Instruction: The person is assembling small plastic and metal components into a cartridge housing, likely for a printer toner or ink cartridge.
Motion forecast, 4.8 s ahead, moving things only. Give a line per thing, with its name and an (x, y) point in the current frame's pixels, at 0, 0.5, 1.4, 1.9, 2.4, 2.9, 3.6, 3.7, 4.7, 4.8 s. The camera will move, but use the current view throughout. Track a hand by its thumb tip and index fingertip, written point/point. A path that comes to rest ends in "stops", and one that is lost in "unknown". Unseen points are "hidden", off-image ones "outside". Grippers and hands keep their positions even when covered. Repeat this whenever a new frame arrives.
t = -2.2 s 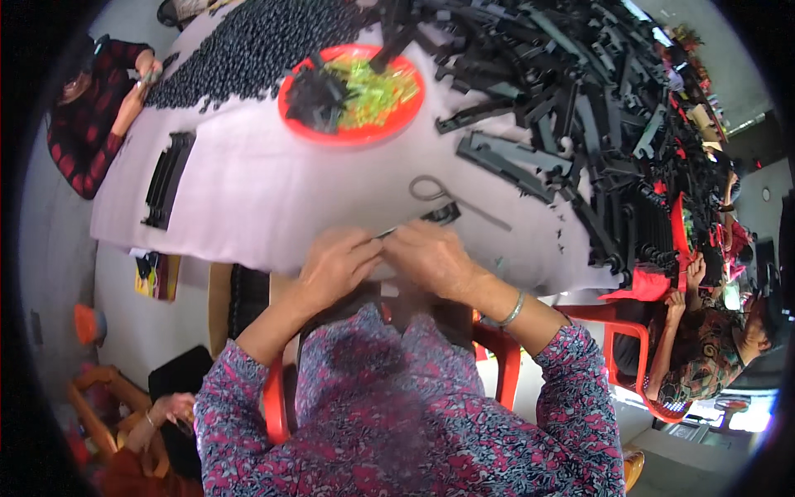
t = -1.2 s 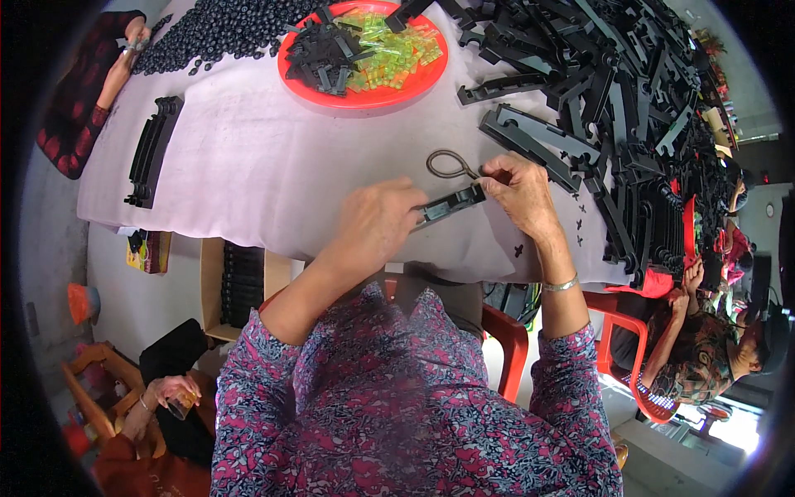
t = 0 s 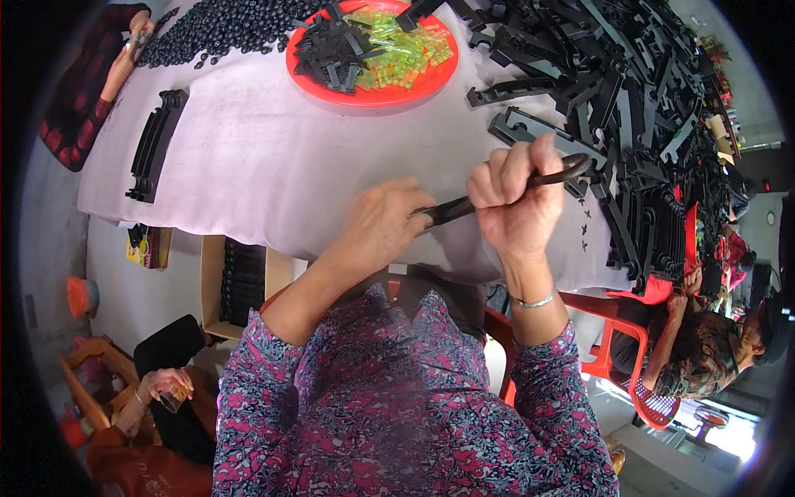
metal rod tool with loop handle: (509, 189) (486, 194) (468, 196) (464, 197) (467, 205) (460, 220) (508, 195) (511, 195) (501, 194) (502, 195)
left hand: (426, 220)/(427, 203) (423, 219)/(429, 203) (426, 217)/(433, 205) (431, 218)/(434, 210) (432, 218)/(429, 211) (428, 223)/(425, 219) (417, 229)/(423, 208) stops
right hand: (554, 136)/(524, 185) (513, 145)/(494, 197) (477, 152)/(475, 208) (461, 151)/(465, 207) (464, 157)/(471, 216) (441, 196)/(442, 216) (546, 150)/(519, 201) (549, 151)/(522, 201) (544, 157)/(520, 193) (545, 157)/(520, 193)

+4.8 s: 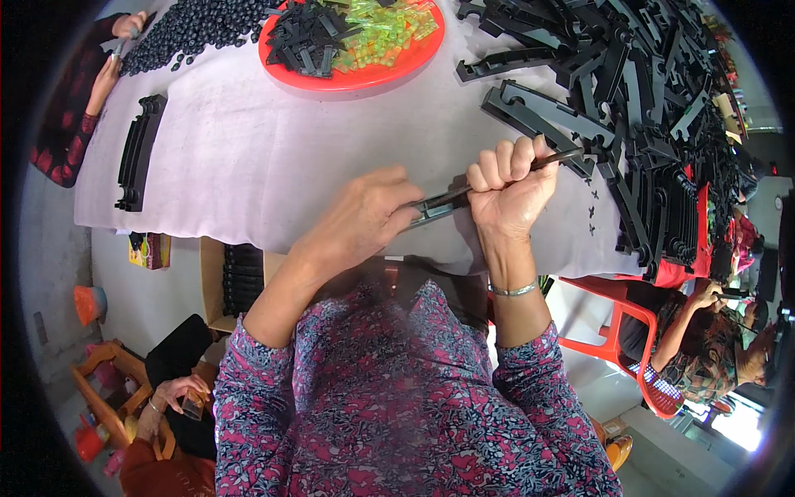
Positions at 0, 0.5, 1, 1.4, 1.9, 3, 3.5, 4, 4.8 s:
metal rod tool with loop handle: (499, 178) (498, 177) (498, 176) (507, 180) (498, 194) (460, 203) (443, 216) (464, 214) (490, 184)
left hand: (413, 214)/(417, 197) (416, 214)/(419, 198) (417, 213)/(420, 197) (418, 210)/(418, 195) (424, 208)/(420, 196) (425, 209)/(428, 202) (426, 213)/(432, 191) (426, 206)/(430, 201) (412, 210)/(418, 190)
right hand: (546, 135)/(520, 176) (545, 133)/(518, 174) (540, 134)/(514, 174) (551, 144)/(521, 182) (524, 154)/(497, 204) (456, 165)/(458, 213) (433, 177)/(443, 212) (457, 174)/(453, 221) (519, 137)/(497, 188)

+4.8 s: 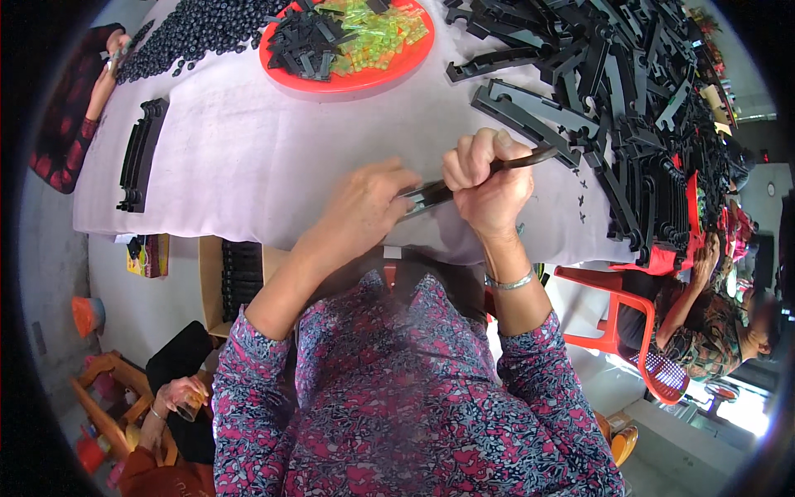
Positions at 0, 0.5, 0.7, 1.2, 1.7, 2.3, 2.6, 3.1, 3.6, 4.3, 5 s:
metal rod tool with loop handle: (482, 171) (490, 170) (489, 170) (496, 172) (493, 170) (496, 173) (493, 175) (502, 177) (496, 174) (500, 174) (582, 206)
left hand: (408, 203)/(414, 184) (419, 203)/(416, 187) (419, 203)/(415, 188) (421, 207)/(417, 193) (421, 205)/(417, 190) (420, 206)/(417, 193) (418, 207)/(416, 193) (416, 214)/(413, 177) (423, 218)/(418, 191) (423, 219)/(421, 195) (400, 216)/(420, 194)
right hand: (506, 127)/(488, 176) (511, 131)/(495, 178) (505, 132)/(491, 179) (519, 139)/(500, 182) (514, 134)/(493, 182) (511, 145)/(496, 186) (510, 144)/(494, 186) (547, 134)/(511, 177) (529, 134)/(498, 180) (535, 135)/(502, 178) (625, 170)/(588, 205)

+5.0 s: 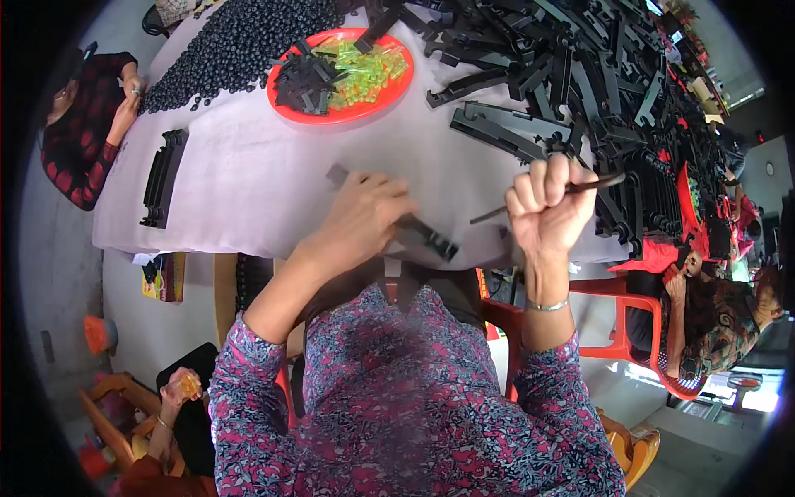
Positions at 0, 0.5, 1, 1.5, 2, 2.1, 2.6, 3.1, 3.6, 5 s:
black plastic cartridge housing: (400, 217) (396, 216) (388, 223) (387, 224) (387, 226) stops
metal rod tool with loop handle: (549, 196) (529, 212) (500, 196) (466, 192) (467, 194) (465, 194) (465, 193) (466, 194) stops
left hand: (391, 228)/(408, 206) (396, 259)/(377, 202) (361, 235)/(376, 206) (391, 237)/(393, 222) stops
right hand: (584, 156)/(554, 194) (558, 178)/(537, 212) (531, 158)/(506, 199) (491, 149)/(475, 189) stops

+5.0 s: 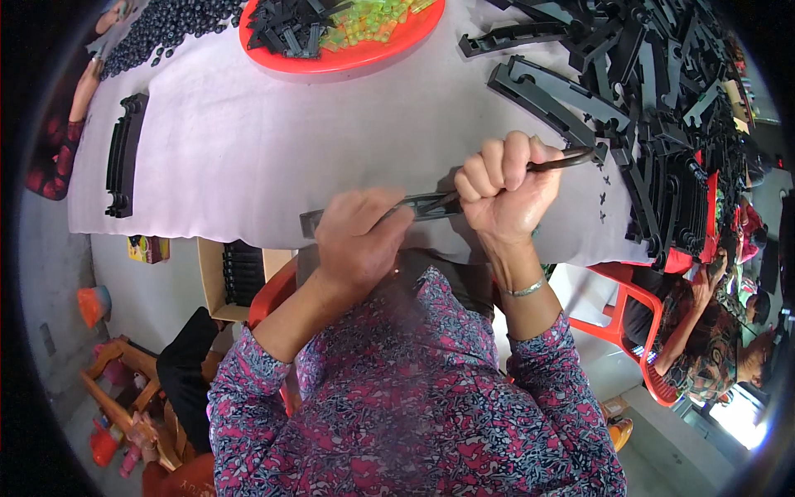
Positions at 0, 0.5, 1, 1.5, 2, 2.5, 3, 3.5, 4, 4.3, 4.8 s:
black plastic cartridge housing: (395, 212) (404, 201) (391, 206) (393, 206) (396, 208) (373, 213) (364, 211) (159, 165) (130, 149) stops
metal rod tool with loop handle: (509, 175) (543, 145) (511, 161) (518, 167) stops
left hand: (398, 222)/(403, 212) (400, 211)/(409, 195) (377, 221)/(370, 189) (381, 220)/(373, 192) (380, 217)/(371, 190) (375, 215)/(371, 185) (368, 209)/(357, 181) (181, 170)/(159, 168) (152, 164)/(124, 172) (153, 162)/(115, 170) (157, 167)/(113, 173)
right hand: (542, 135)/(515, 182) (571, 95)/(543, 141) (499, 134)/(505, 127) (419, 226)/(430, 199) (415, 231)/(422, 204) (386, 223)/(393, 211) (395, 225)/(384, 213) (447, 205)/(447, 200) stops

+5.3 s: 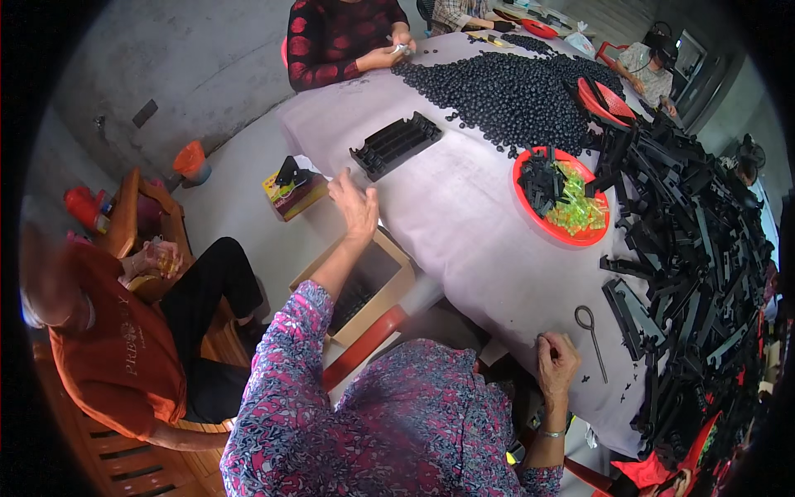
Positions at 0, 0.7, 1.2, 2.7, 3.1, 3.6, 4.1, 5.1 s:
black plastic cartridge housing: (622, 321) (622, 321) (622, 321) (525, 315) (528, 304) (535, 285) (538, 287) (476, 354)
left hand: (378, 184)/(343, 166) (384, 187)/(353, 171) (388, 195)/(360, 169) (504, 308)/(515, 289) (500, 305)/(508, 284) (518, 348)/(536, 325) (495, 274)/(504, 251) (450, 239)/(460, 208)
right hand: (543, 340)/(545, 338) (535, 341)/(538, 339) (603, 339)/(611, 333) (596, 332)/(602, 330) (557, 328)/(566, 321) (539, 308)/(541, 306) (551, 314)/(565, 300) (447, 381)/(448, 377)

